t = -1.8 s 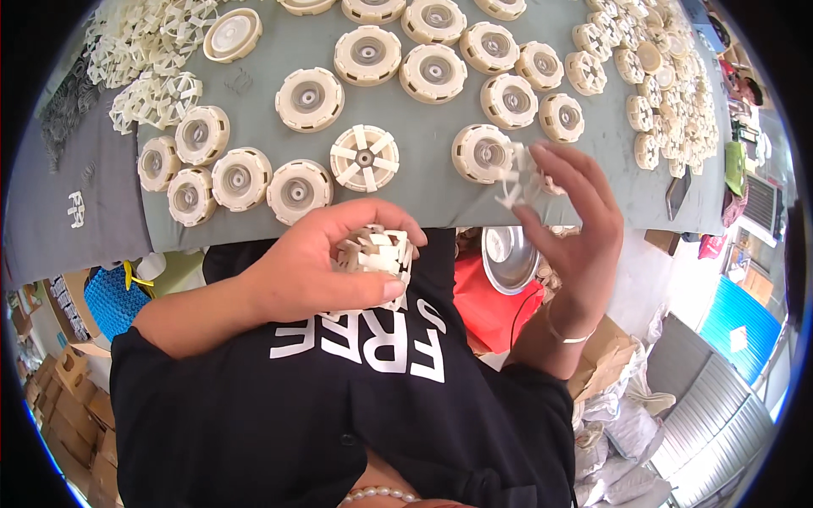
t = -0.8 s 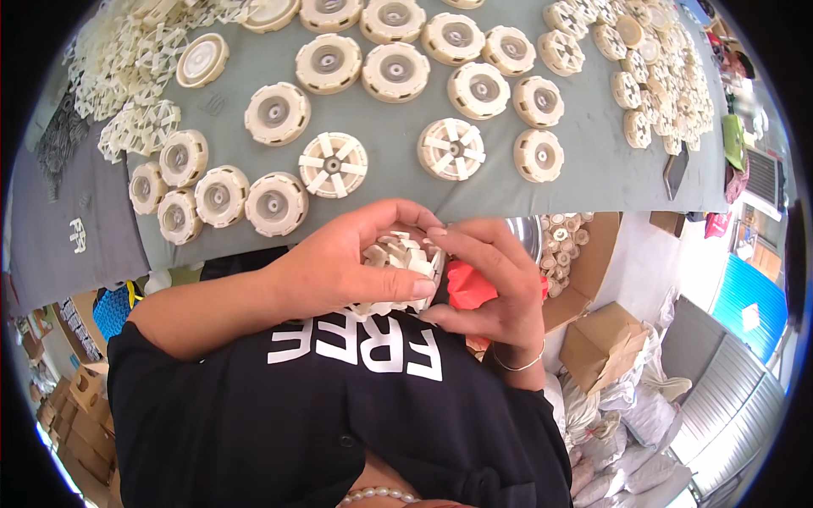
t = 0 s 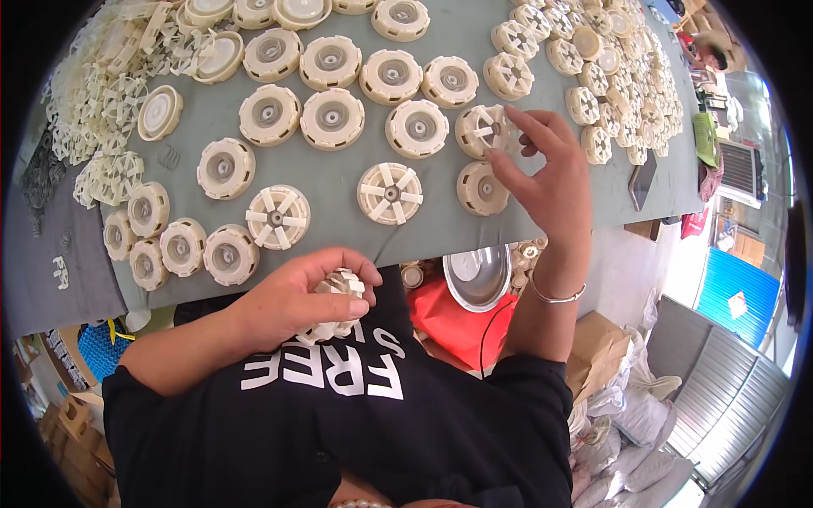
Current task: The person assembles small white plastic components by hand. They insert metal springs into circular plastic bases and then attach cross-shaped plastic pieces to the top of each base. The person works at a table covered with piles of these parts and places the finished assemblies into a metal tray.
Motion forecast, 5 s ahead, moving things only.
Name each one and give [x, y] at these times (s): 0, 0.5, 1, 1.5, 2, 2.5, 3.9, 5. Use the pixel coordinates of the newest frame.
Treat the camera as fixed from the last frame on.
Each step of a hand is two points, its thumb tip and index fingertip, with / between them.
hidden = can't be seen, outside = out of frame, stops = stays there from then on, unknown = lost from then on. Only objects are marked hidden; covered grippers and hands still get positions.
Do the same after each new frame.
bunch of white cross-shaped pieces: [335, 302] [335, 301] [382, 297] [410, 302] [402, 289] [408, 285] [400, 275] [396, 258]
white cross-shaped plastic piece: [488, 130] [484, 127] [481, 126] [491, 133] [491, 133] [487, 133] [535, 122] [535, 122]
round cream plastic base: [481, 132] [481, 132] [481, 132] [481, 132] [481, 132] [486, 134] [533, 122] [533, 122]
left hand: [361, 312]/[376, 279] [358, 312]/[374, 282] [400, 325]/[415, 286] [436, 310]/[456, 292] [418, 291]/[447, 282] [423, 291]/[445, 284] [423, 249]/[454, 271] [421, 270]/[441, 236]
right hand: [497, 157]/[509, 112] [481, 148]/[502, 112] [429, 191]/[510, 112] [505, 225]/[526, 180] [492, 175]/[521, 148] [472, 165]/[492, 144] [496, 193]/[526, 165] [465, 285]/[479, 189]

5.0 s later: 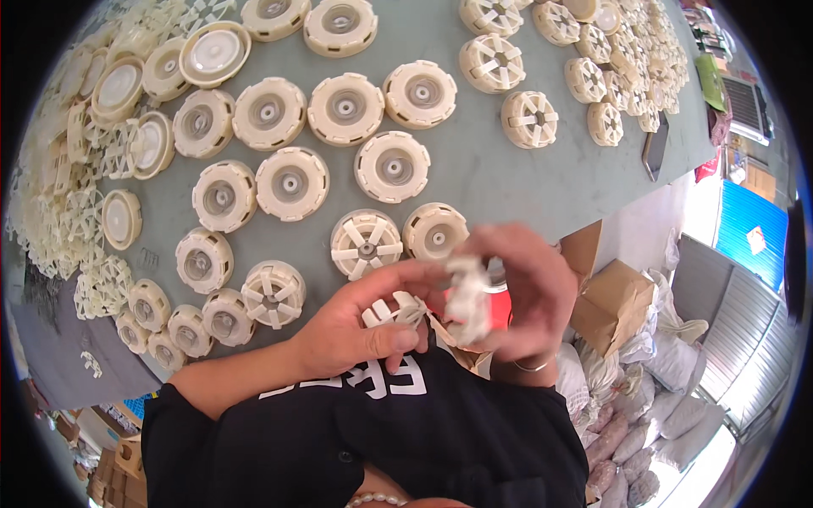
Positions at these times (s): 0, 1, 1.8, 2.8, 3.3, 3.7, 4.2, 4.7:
bunch of white cross-shaped pieces: [394, 315] [386, 306] [412, 312] [411, 305] [396, 305] [423, 331] [416, 308] [411, 289]
white cross-shaped plastic piece: [467, 301] [476, 312] [439, 90] [463, 55] stops
white cross-shaped plastic piece: hidden hidden hidden hidden [462, 267] [380, 160] [462, 120] [462, 120]
round cream plastic base: [391, 166] [391, 166] [391, 166] [391, 166] [391, 166] [383, 162] [460, 122] [460, 122]
left hand: [419, 334]/[439, 272] [388, 329]/[430, 279] [427, 347]/[449, 304] [415, 311]/[446, 276] [400, 318]/[439, 270] [424, 345]/[453, 310] [414, 304]/[449, 266] [403, 290]/[432, 241]
right hand: [465, 346]/[472, 235] [469, 297]/[514, 257] [457, 129]/[453, 62] [442, 281]/[438, 193] [467, 308]/[492, 212] [415, 200]/[411, 136] [457, 216]/[466, 143] [434, 367]/[420, 236]

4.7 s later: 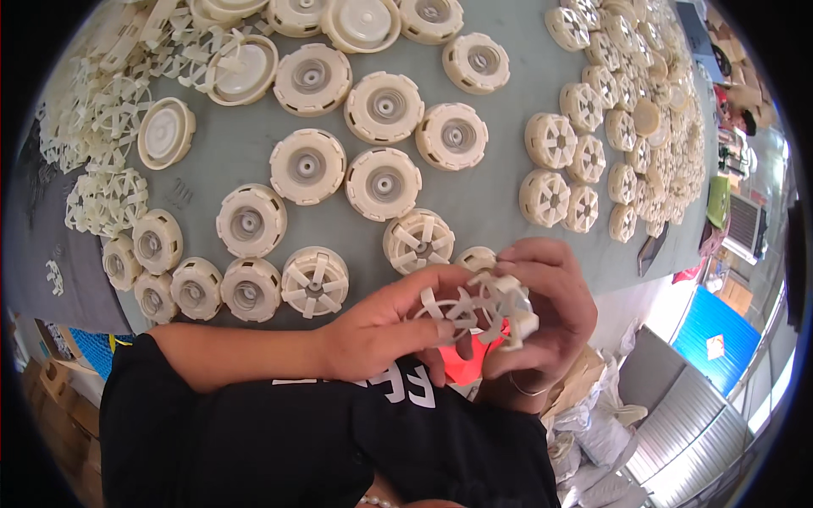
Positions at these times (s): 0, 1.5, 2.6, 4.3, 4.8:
bunch of white cross-shaped pieces: [447, 315] [427, 320] hidden hidden hidden
white cross-shaped plastic piece: [508, 309] [456, 132] [513, 5] stops
round cream plastic base: [451, 136] [448, 134] [509, 3] stops
white cross-shaped plastic piece: hidden hidden [429, 263] [505, 153] [437, 300]
round cream plastic base: [475, 62] [475, 62] [475, 62] [502, 149] [437, 298]
left hand: [445, 314]/[473, 278] [458, 334]/[468, 319] [380, 266]/[436, 204] [434, 322]/[470, 308] [436, 311]/[452, 234]
right hand: [468, 386]/[494, 277] [457, 176]/[472, 107] [451, 294]/[426, 232] [506, 205]/[535, 92] [453, 332]/[434, 251]

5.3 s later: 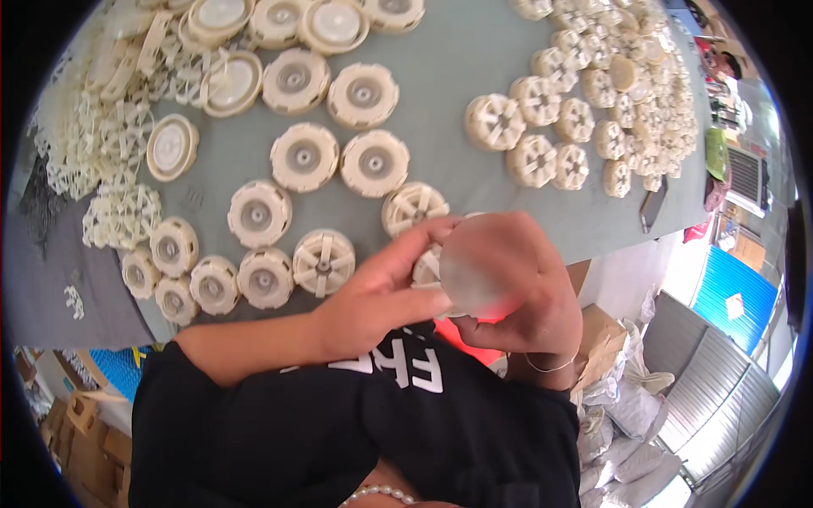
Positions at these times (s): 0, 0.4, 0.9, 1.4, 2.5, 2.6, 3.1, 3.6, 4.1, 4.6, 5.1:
white cross-shaped plastic piece: [440, 269] [511, 92] outside stops
round cream plastic base: [440, 269] [508, 93] outside stops
round cream plastic base: [334, 22] [334, 22] [334, 16] [427, 126] stops
round cream plastic base: [394, 9] [394, 9] [394, 9] [394, 9] [394, 9] [394, 9] [394, 9] [394, 9] [394, 9] [399, 109] [411, 208]
white cross-shaped plastic piece: hidden hidden hidden hidden [433, 9] [412, 2] [396, 13] [387, 11] [393, 40] [404, 109] [412, 212]
left hand: [452, 291]/[470, 222] [465, 304]/[483, 278] [470, 312]/[493, 293] [473, 303]/[493, 289] [468, 307]/[483, 297] [473, 306]/[486, 296] [472, 298]/[485, 290] [466, 299]/[483, 290] [470, 303]/[483, 298] [426, 282]/[443, 232] [396, 246]/[403, 169]
right hand: [466, 309]/[449, 234] [497, 108]/[510, 61] [354, 46]/outside [447, 106]/[444, 45] [450, 43]/outside [439, 31]/outside [407, 46]/outside [371, 72]/outside [345, 81]/outside [393, 164]/[399, 33] [416, 246]/[394, 143]

